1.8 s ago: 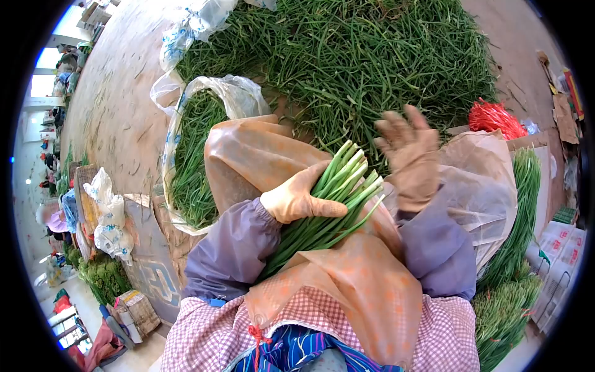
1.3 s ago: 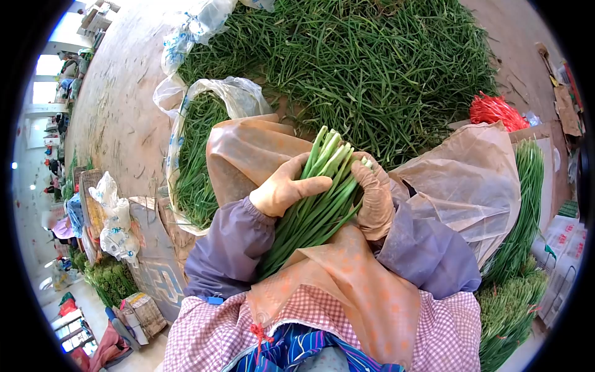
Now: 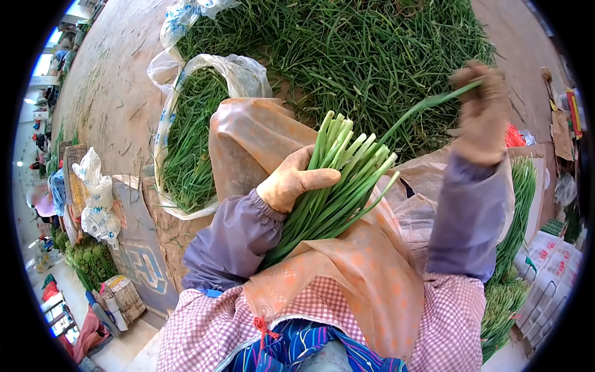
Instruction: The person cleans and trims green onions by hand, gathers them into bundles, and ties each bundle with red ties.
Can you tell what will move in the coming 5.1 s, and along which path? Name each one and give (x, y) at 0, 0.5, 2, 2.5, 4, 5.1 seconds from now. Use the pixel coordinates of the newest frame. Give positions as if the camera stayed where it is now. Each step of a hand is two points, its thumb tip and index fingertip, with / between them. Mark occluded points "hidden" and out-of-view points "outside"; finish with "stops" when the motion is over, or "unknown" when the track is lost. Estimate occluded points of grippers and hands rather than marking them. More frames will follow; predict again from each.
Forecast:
bunch of green onions: (333, 191) (327, 197) (351, 183) (348, 200) (512, 124) (554, 210)
left hand: (339, 174)/(348, 148) (336, 172)/(348, 148) (333, 182)/(351, 152) (341, 177)/(348, 152) (504, 130)/(479, 64) (542, 157)/(532, 162)
right hand: (486, 73)/(475, 66) (346, 146)/(343, 140) (313, 250)/(320, 249) (540, 91)/(524, 76) (521, 179)/(559, 120) (512, 221)/(537, 216)

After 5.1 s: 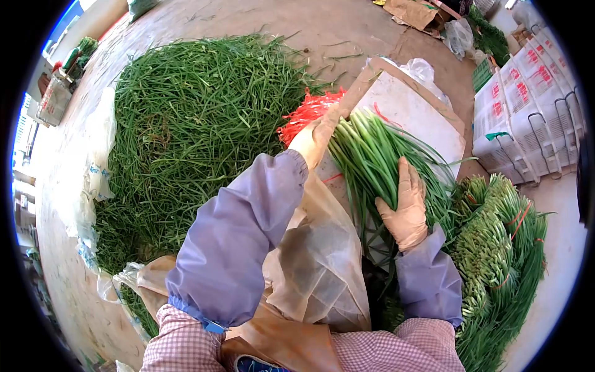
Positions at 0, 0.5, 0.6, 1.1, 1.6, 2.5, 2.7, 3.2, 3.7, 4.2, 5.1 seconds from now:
red tie: (333, 177) (333, 177) (333, 177) (347, 181) (364, 187) (355, 196) (360, 191) hidden hidden hidden hidden
left hand: (331, 108)/(342, 118) (303, 119)/(304, 119) (322, 146)/(319, 152) (343, 154)/(341, 157) (339, 183)/(347, 172) (353, 214)/(351, 209) (353, 212)/(354, 204) (129, 317)/(129, 307) (206, 361)/(211, 358) (202, 371)/(207, 368) (153, 353)/(155, 352)
right hand: (380, 202)/(406, 159) (358, 205)/(391, 156) (363, 203)/(396, 152) (322, 187)/(324, 180) (356, 193)/(356, 187) (399, 163)/(401, 150) (399, 167)/(401, 151) (131, 263)/(127, 253) (168, 343)/(167, 343) (187, 346)/(172, 349) (173, 350)/(162, 348)

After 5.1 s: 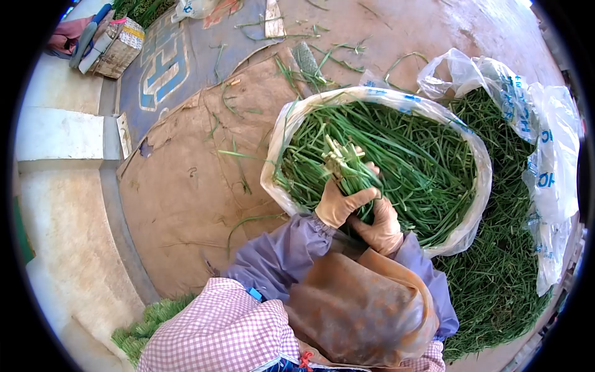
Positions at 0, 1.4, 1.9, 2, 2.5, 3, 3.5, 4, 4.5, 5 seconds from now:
bunch of green onions: (361, 181) (423, 356) (410, 358) (407, 362) (408, 367) (458, 353) (412, 353) (400, 342) (401, 339) (395, 346)

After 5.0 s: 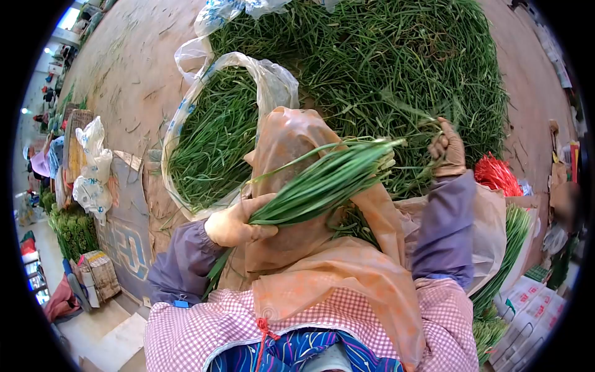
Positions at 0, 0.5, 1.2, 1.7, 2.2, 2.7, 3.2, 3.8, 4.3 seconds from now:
bunch of green onions: (311, 186) (315, 203) (335, 210) (323, 218) (329, 215) (315, 226) (310, 229) (328, 215) (342, 217)
left hand: (276, 233)/(287, 195) (283, 243)/(292, 197) (271, 238)/(306, 202) (293, 249)/(292, 196) (288, 250)/(305, 209) (286, 249)/(293, 208) (291, 249)/(292, 209) (287, 250)/(283, 213) (286, 260)/(304, 232)
right hand: (441, 123)/(436, 119) (351, 168)/(351, 164) (431, 148)/(440, 125) (362, 166)/(359, 161) (410, 151)/(413, 130) (358, 176)/(355, 174) (336, 190)/(339, 190) (428, 168)/(430, 157) (399, 157)/(387, 138)

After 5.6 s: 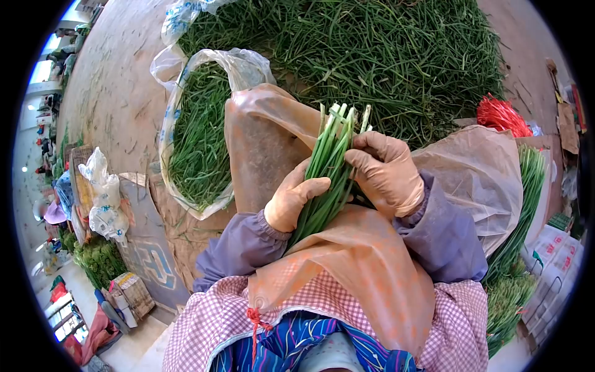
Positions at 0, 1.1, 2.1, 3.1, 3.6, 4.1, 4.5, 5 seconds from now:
bunch of green onions: (327, 172) (325, 168) (321, 180) (329, 191) (334, 182) (329, 184) (331, 181) (341, 179)
left hand: (330, 181)/(343, 159) (335, 188)/(340, 152) (316, 165)/(337, 157) (328, 175)/(343, 155) (320, 168)/(336, 153) (321, 167)/(333, 152) (326, 171)/(339, 155) (333, 177)/(342, 160)
right hand: (348, 152)/(343, 146) (415, 78)/(416, 74) (355, 177)/(354, 167) (395, 239)/(386, 233) (464, 100)/(465, 89) (362, 138)/(360, 121) (334, 153)/(345, 148) (453, 66)/(466, 52)

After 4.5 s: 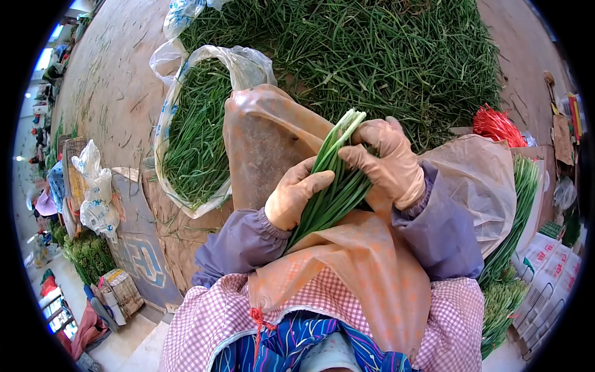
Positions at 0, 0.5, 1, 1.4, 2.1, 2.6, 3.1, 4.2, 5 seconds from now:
bunch of green onions: (335, 184) (344, 182) (343, 184) (349, 181) (354, 182) (350, 183) (354, 176) (348, 205) (485, 144)
left hand: (331, 174)/(343, 159) (337, 179)/(344, 163) (335, 172)/(343, 160) (338, 177)/(345, 163) (347, 181)/(348, 168) (347, 174)/(349, 169) (344, 175)/(346, 165) (368, 206)/(378, 183) (515, 102)/(509, 89)
right hand: (340, 156)/(349, 151) (456, 77)/(469, 65) (361, 126)/(363, 120) (498, 76)/(497, 75) (370, 141)/(365, 135) (362, 145)/(360, 142) (471, 90)/(458, 101) (356, 157)/(350, 143) (472, 190)/(509, 159)

